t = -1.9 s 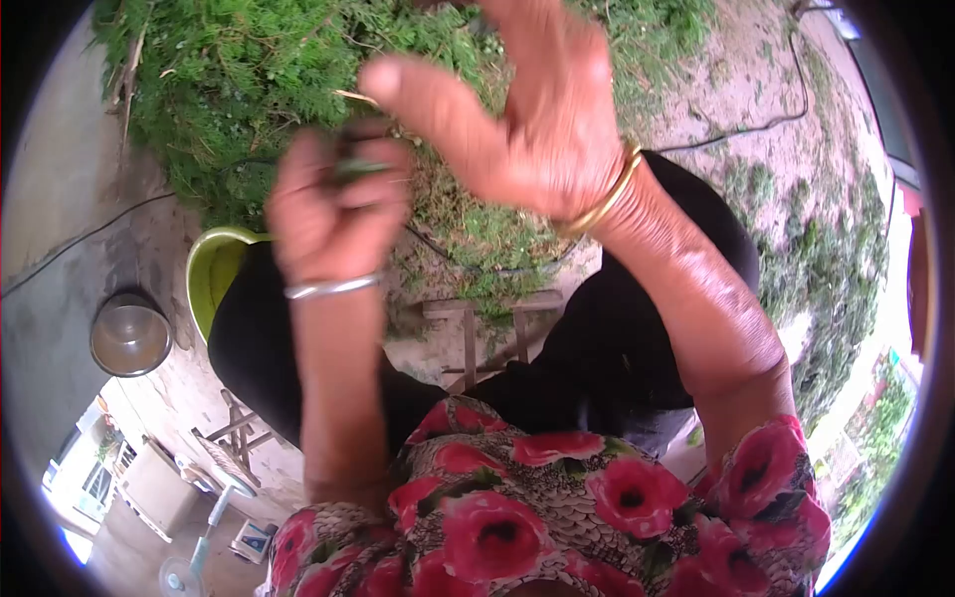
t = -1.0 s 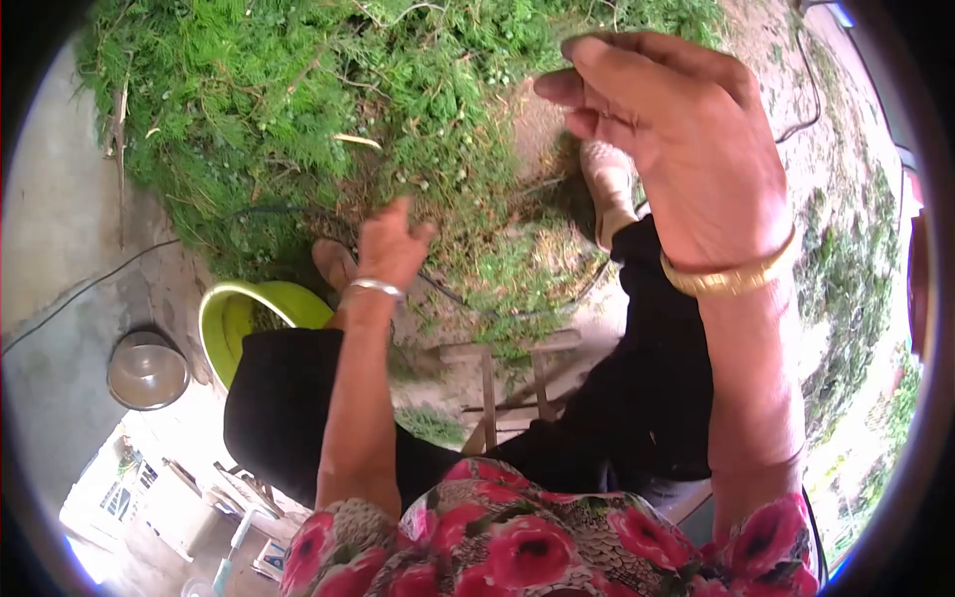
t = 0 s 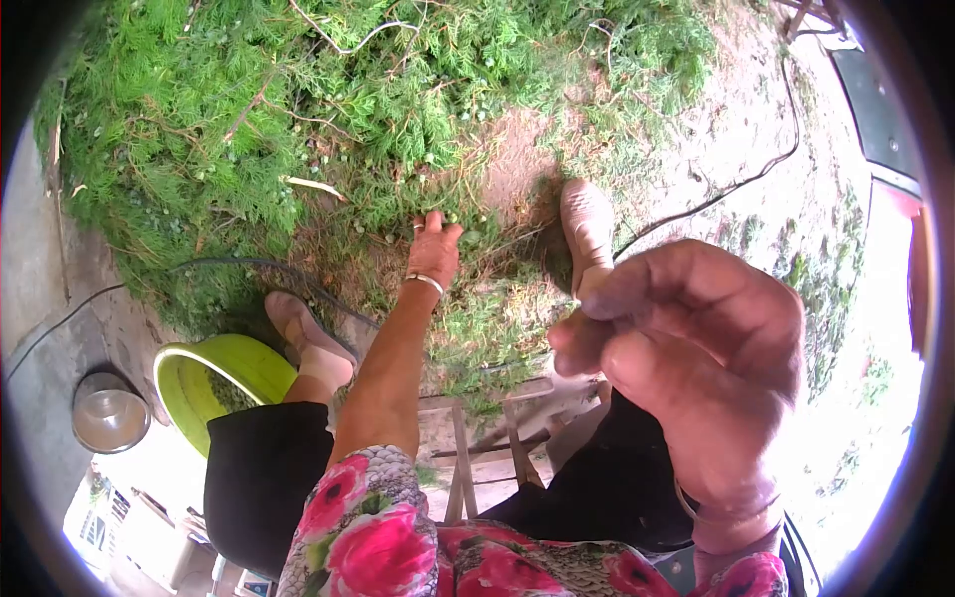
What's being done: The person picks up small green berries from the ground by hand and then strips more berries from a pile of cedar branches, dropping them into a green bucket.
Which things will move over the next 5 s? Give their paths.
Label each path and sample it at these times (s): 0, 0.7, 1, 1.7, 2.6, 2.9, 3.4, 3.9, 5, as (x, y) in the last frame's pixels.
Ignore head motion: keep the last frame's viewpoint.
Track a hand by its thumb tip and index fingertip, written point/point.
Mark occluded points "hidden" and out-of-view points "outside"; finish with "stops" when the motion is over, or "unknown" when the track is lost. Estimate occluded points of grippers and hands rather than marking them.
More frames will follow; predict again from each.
cedar sprig bunch with berries: (434, 218) (226, 288) (398, 296) (352, 323) (432, 286) (450, 284) (401, 345) (435, 290) (350, 412)
left hand: (448, 247)/(457, 224) (257, 365)/(209, 273) (486, 506)/(228, 295) (312, 486)/(211, 437) (181, 407)/(191, 369) (95, 407)/(121, 429) (306, 456)/(306, 435) (196, 435)/(185, 407) (162, 413)/(154, 351)
right hand: (610, 350)/(605, 294) (380, 197)/(322, 237) (489, 105)/(306, 150) (482, 70)/(222, 136) (425, 82)/(331, 141) (457, 61)/(365, 113) (377, 124)/(300, 184) (458, 112)/(247, 139) (252, 297)/(258, 266)

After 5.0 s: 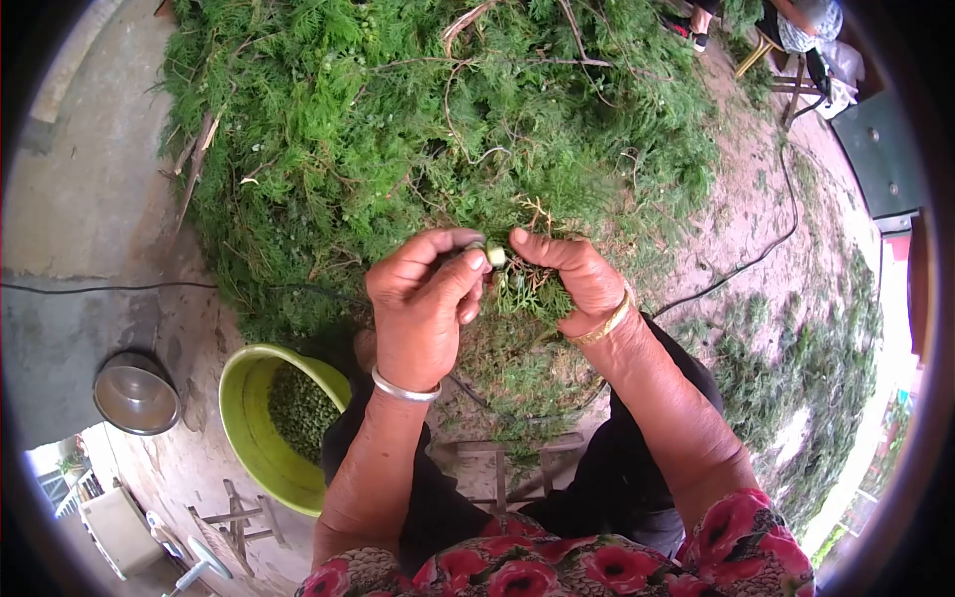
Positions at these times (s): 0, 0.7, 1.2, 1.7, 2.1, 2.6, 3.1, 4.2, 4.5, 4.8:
cedar sprig bunch with berries: (531, 278) (540, 267) (530, 274) (527, 277) (541, 258) (526, 274) (532, 258) (521, 264) stops
handful of small green berries: hidden hidden (463, 270) (459, 316) (456, 309) (453, 299) (449, 289) hidden hidden hidden
left hand: (475, 255)/(477, 237) (478, 263)/(482, 242) (492, 271)/(489, 256) (491, 272)/(493, 267) (485, 265)/(493, 253) (509, 277)/(501, 272) (428, 255)/(463, 252) (519, 297)/(509, 276) (512, 286)/(503, 266) (508, 293)/(515, 292)
right hand: (517, 233)/(503, 234) (538, 216)/(518, 220) (520, 227)/(508, 229) (521, 225)/(503, 228) (550, 201)/(513, 204) (521, 227)/(502, 230) (549, 197)/(512, 204) (525, 215)/(508, 220) (523, 221)/(507, 226) (532, 215)/(509, 225)

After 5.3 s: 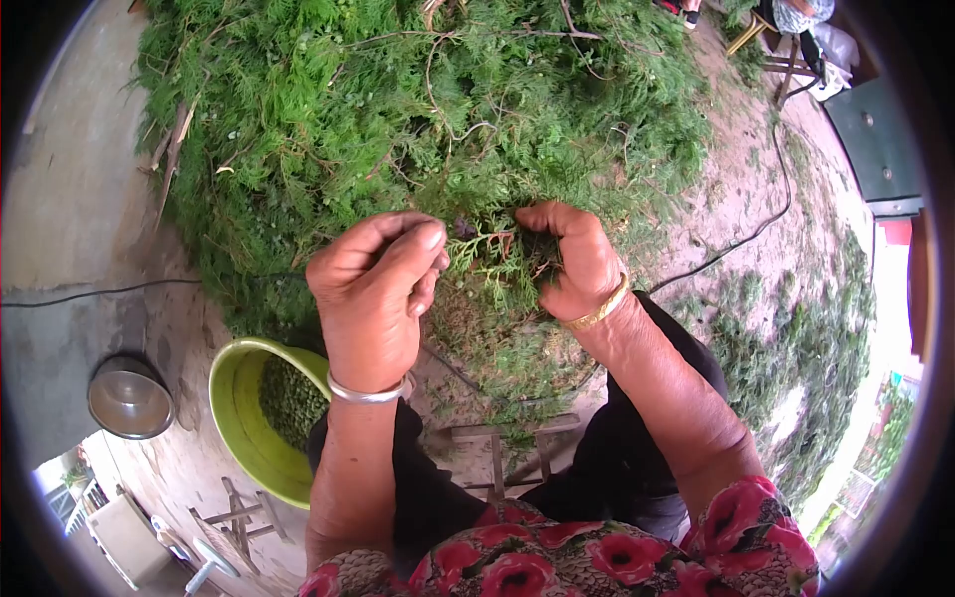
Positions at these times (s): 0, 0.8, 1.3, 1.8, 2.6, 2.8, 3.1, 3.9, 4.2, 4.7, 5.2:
cedar sprig bunch with berries: (504, 257) (520, 238) (515, 255) (535, 257) (535, 258) (524, 260) (525, 272) (531, 266) (521, 253) (524, 252) (534, 258)
handful of small green berries: hidden hidden hidden (433, 295) (426, 302) (473, 275) (466, 272) (450, 287) (449, 291) (447, 298) (446, 305)
left hand: (429, 235)/(436, 232) (520, 301)/(508, 278) (473, 259)/(468, 245) (450, 258)/(460, 235) (436, 244)/(458, 221) (504, 267)/(495, 231) (501, 275)/(496, 251) (452, 245)/(465, 243) (459, 237)/(457, 236) (483, 250)/(468, 243) (468, 250)/(464, 246)
right hand: (529, 206)/(505, 209) (528, 179)/(484, 189) (513, 196)/(482, 200) (529, 185)/(485, 190) (538, 181)/(486, 197) (515, 199)/(481, 207) (511, 207)/(488, 214) (526, 192)/(495, 199) (486, 261)/(482, 243) (485, 263)/(479, 255) (548, 202)/(503, 189)

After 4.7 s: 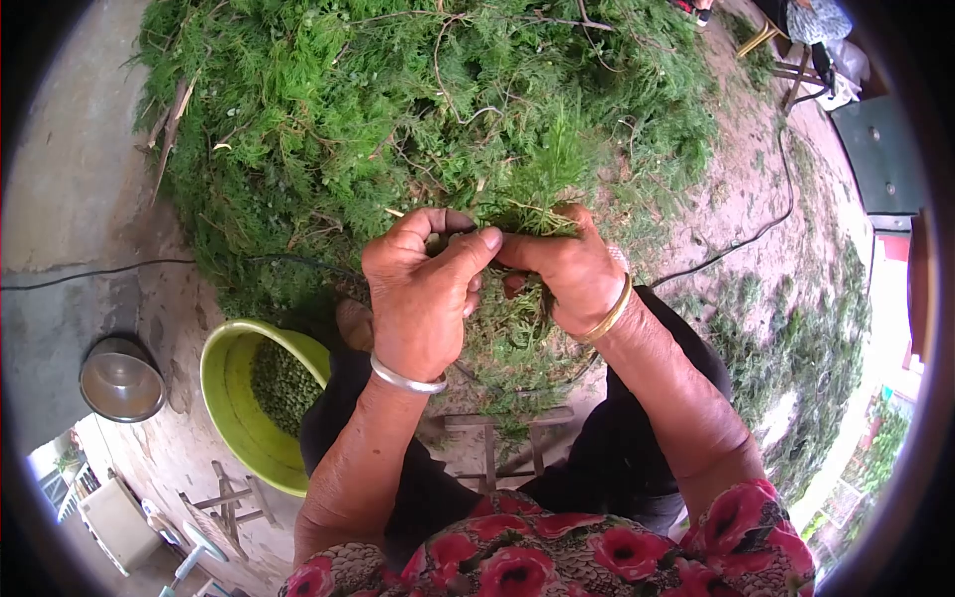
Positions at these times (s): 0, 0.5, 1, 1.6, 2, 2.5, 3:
cedar sprig bunch with berries: (534, 239) (544, 245) (558, 254) (531, 247) (527, 250) (532, 248) (524, 250)
handful of small green berries: (454, 283) (452, 291) (450, 275) (448, 258) (447, 248) (464, 258) (473, 290)
left hand: (491, 234)/(475, 227) (479, 232)/(475, 228) (552, 285)/(549, 248) (483, 260)/(482, 239) (480, 248)/(482, 235) (511, 254)/(490, 237) (492, 237)/(487, 238)
right hand: (492, 249)/(487, 239) (561, 187)/(514, 172) (551, 194)/(491, 208) (501, 213)/(489, 214) (519, 209)/(508, 211) (517, 204)/(512, 190) (517, 213)/(506, 204)

